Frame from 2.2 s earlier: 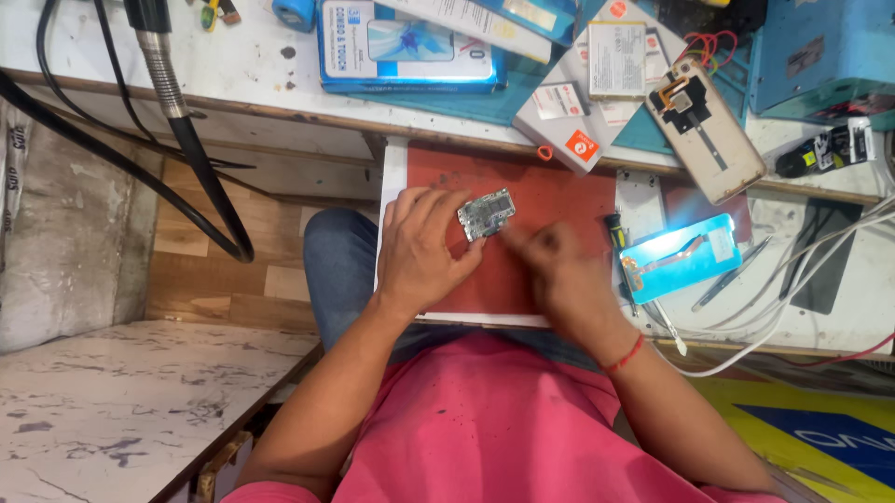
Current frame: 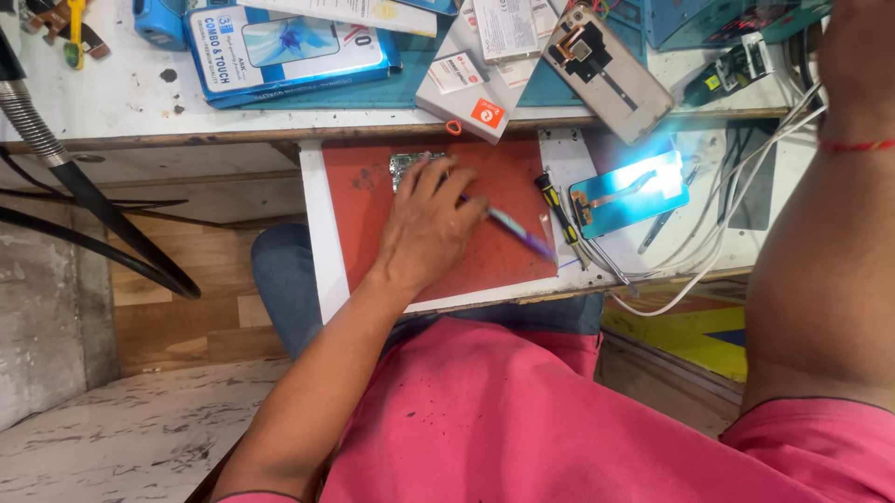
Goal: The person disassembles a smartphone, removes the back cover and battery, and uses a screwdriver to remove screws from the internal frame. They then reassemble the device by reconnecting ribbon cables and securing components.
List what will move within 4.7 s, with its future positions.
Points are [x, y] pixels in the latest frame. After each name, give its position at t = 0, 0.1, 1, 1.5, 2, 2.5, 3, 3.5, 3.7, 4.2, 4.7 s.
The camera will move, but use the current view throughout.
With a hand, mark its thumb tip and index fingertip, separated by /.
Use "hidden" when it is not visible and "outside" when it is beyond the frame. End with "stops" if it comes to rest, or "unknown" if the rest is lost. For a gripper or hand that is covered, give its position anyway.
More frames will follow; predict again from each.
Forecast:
purple and teal toothbrush: [503, 221] [502, 191] [497, 187] [487, 181] stops
black smartphone frame: hidden hidden hidden [438, 244] [448, 242] [435, 239] [426, 234] [386, 237] stops
black tweezers: [661, 221] [661, 221] [661, 221] [661, 221] [672, 231] [621, 251] [553, 278] [413, 238] stops
left hand: [481, 215]/[481, 204] [473, 190]/[476, 171] [455, 183]/[454, 168] [426, 286]/[389, 211] [437, 283]/[407, 214] [408, 284]/[376, 213] [402, 274]/[356, 214] [390, 272]/[357, 231] stops

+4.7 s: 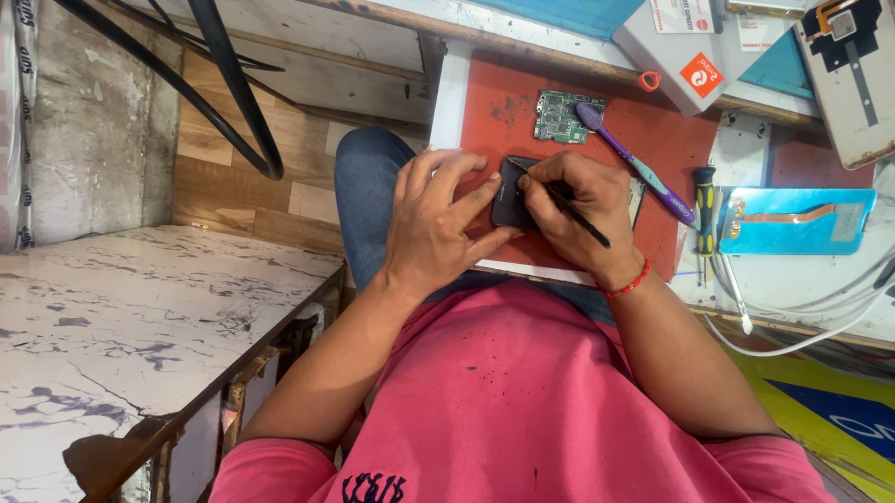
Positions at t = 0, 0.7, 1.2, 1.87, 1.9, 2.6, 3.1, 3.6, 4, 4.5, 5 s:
black tweezers: [568, 208] [568, 209] [562, 214] [568, 205] [567, 208] [573, 205] [569, 216] [571, 206] [572, 212] [575, 218] [590, 216]
right hand: [530, 183]/[536, 183] [532, 184]/[536, 182] [529, 189]/[533, 187] [527, 179]/[534, 176] [527, 181]/[533, 179] [529, 181]/[534, 181] [526, 190]/[531, 190] [526, 174]/[535, 176] [529, 174]/[539, 178] [537, 179]/[546, 183] [555, 180]/[564, 187]

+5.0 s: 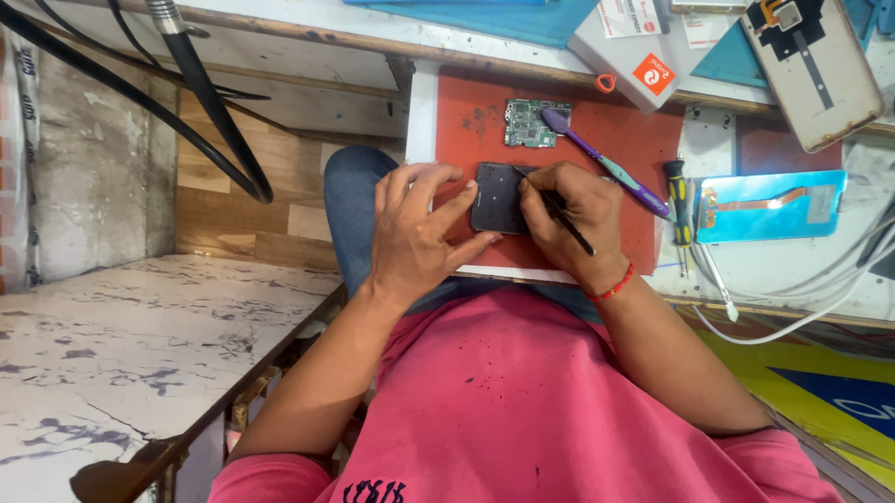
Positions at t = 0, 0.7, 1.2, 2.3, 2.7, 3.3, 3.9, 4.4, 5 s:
black smartphone frame: [506, 200] [536, 205] [551, 207] [564, 222] [563, 222] [563, 219] [559, 222] [557, 223] [552, 220]
black tweezers: [559, 217] [613, 225] [657, 240] [631, 297] [627, 289] [630, 297] [631, 285] [646, 246] [626, 243]
left hand: [493, 240]/[473, 190] [498, 241]/[478, 193] [500, 238]/[483, 193] [560, 268]/[551, 186] [560, 264]/[557, 193] [558, 265]/[554, 194] [557, 266]/[555, 196] [555, 264]/[551, 194] [555, 264]/[549, 191]
right hand: [528, 184]/[537, 190] [578, 186]/[585, 197] [630, 198]/[634, 212] [610, 257]/[623, 259] [608, 253]/[621, 255] [609, 255]/[619, 257] [611, 244]/[621, 248] [615, 204]/[629, 208] [596, 200]/[606, 207]

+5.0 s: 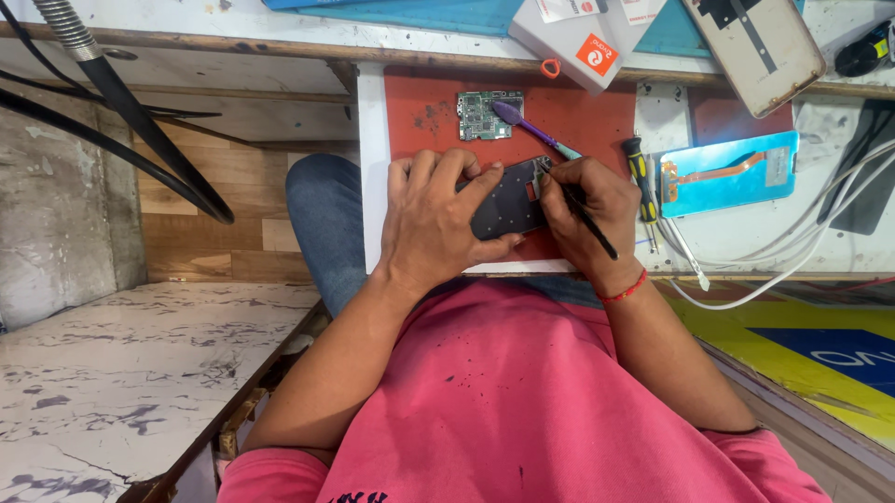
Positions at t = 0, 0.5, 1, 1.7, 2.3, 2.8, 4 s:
black smartphone frame: [505, 201] [505, 202] [503, 204] [507, 203] [506, 202] [505, 203] [510, 263]
black tweezers: [582, 215] [582, 209] [567, 217] [588, 209] [595, 217] [601, 226] [597, 279]
left hand: [514, 245]/[497, 172] [513, 247]/[498, 172] [513, 246]/[498, 173] [516, 246]/[500, 174] [520, 250]/[503, 171] [518, 248]/[502, 172] [519, 307]/[503, 224]
right hand: [547, 175]/[557, 182] [542, 174]/[551, 180] [530, 184]/[540, 185] [559, 170]/[568, 179] [557, 181]/[568, 184] [562, 186]/[571, 190] [560, 256]/[564, 251]

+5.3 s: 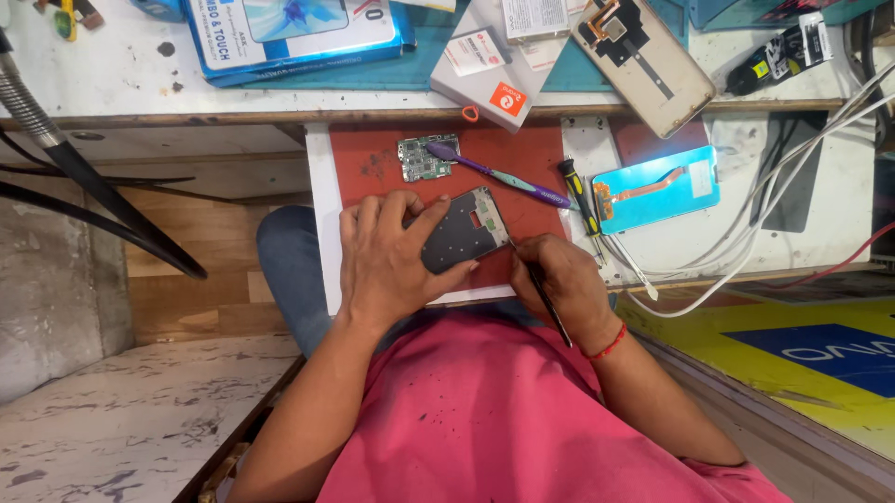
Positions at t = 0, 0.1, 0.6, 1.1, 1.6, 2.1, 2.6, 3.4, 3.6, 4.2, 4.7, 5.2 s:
black smartphone frame: [460, 232] [460, 228] [460, 221] [458, 221] [458, 221] [459, 220] [455, 222] [457, 218] [466, 214] [480, 224] [477, 227] [449, 246]
black tweezers: [545, 298] [543, 285] [542, 275] [538, 275] [539, 272] [546, 234] [498, 231] [563, 248] [591, 272] [685, 224] hidden hidden
left hand: [470, 265]/[446, 201] [470, 262]/[446, 199] [471, 257]/[446, 192] [469, 258]/[446, 192] [470, 258]/[446, 194] [472, 257]/[447, 193] [465, 257]/[444, 192] [464, 249]/[432, 177] [457, 225]/[446, 207] [471, 221]/[477, 210] [472, 218]/[472, 198] [421, 272]/[412, 255]
right hand: [518, 258]/[526, 254] [516, 250]/[522, 247] [513, 237]/[522, 236] [510, 236]/[518, 235] [510, 235]/[519, 233] [508, 206]/[515, 201] [491, 196]/[493, 188] [542, 210]/[548, 203] [572, 221]/[585, 221] [715, 217]/[699, 210] [566, 229]/[585, 211] [477, 275]/[480, 215]

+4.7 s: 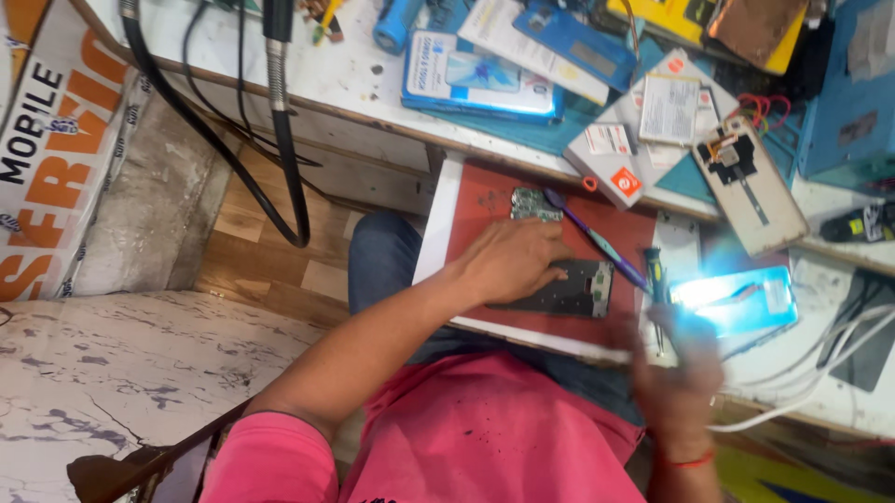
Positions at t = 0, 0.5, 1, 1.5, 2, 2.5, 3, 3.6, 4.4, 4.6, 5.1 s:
black smartphone frame: [559, 288] [531, 293] [587, 280] [554, 292] [536, 299] [513, 279] [517, 276] [536, 283] stops
small yellow brush: [330, 13] hidden hidden hidden hidden [509, 258] [528, 257] [559, 256] [587, 309] [594, 269] [570, 321]
left hand: [558, 278]/[565, 263] [501, 303]/[502, 286] [292, 342]/[275, 336] [414, 72]/[407, 59] unknown
right hand: [637, 325]/[663, 316] [538, 329]/[565, 279] [590, 308]/[615, 271] [562, 330]/[585, 298] [547, 332]/[576, 307] [539, 306]/[515, 268] [535, 293]/[522, 257] [563, 303]/[547, 255] [607, 352]/[595, 312] [610, 335]/[600, 297] [578, 353]/[558, 318]

